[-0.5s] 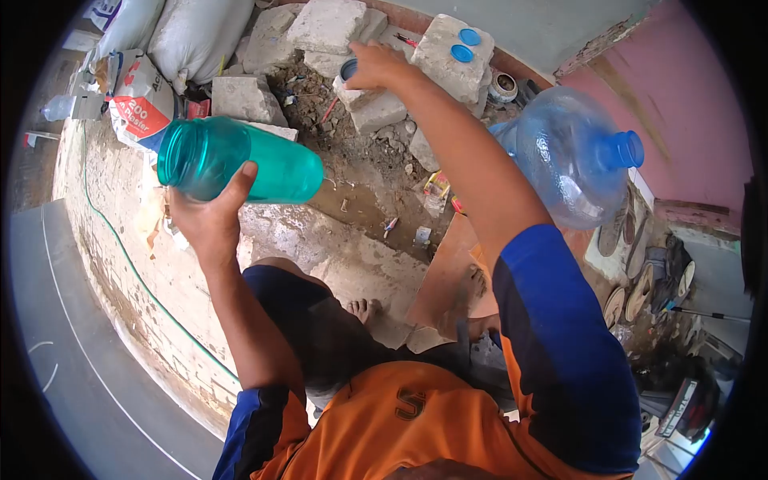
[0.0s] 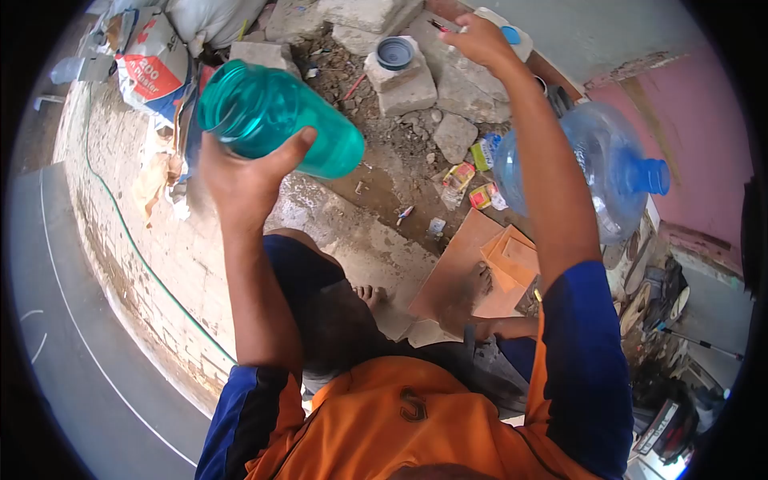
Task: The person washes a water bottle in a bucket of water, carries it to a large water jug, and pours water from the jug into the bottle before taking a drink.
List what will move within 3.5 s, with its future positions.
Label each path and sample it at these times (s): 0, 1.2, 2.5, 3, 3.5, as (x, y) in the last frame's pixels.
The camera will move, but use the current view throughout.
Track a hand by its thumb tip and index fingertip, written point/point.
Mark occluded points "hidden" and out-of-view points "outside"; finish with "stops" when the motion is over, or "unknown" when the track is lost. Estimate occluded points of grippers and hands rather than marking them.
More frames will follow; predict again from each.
green translucent water bottle: (280, 120) (295, 136) (341, 109) (348, 103) (378, 102)
small blue jug cap: hidden (500, 47) (671, 184) (664, 183) (658, 183)
left hand: (306, 127)/(260, 91) (312, 148)/(266, 117) (348, 112)/(305, 77) (359, 109)/(311, 74) (389, 107)/(345, 71)
right hand: (441, 35)/(458, 22) (501, 53)/(505, 51) (669, 176)/(665, 166) (665, 150)/(659, 154) (638, 149)/(644, 155)

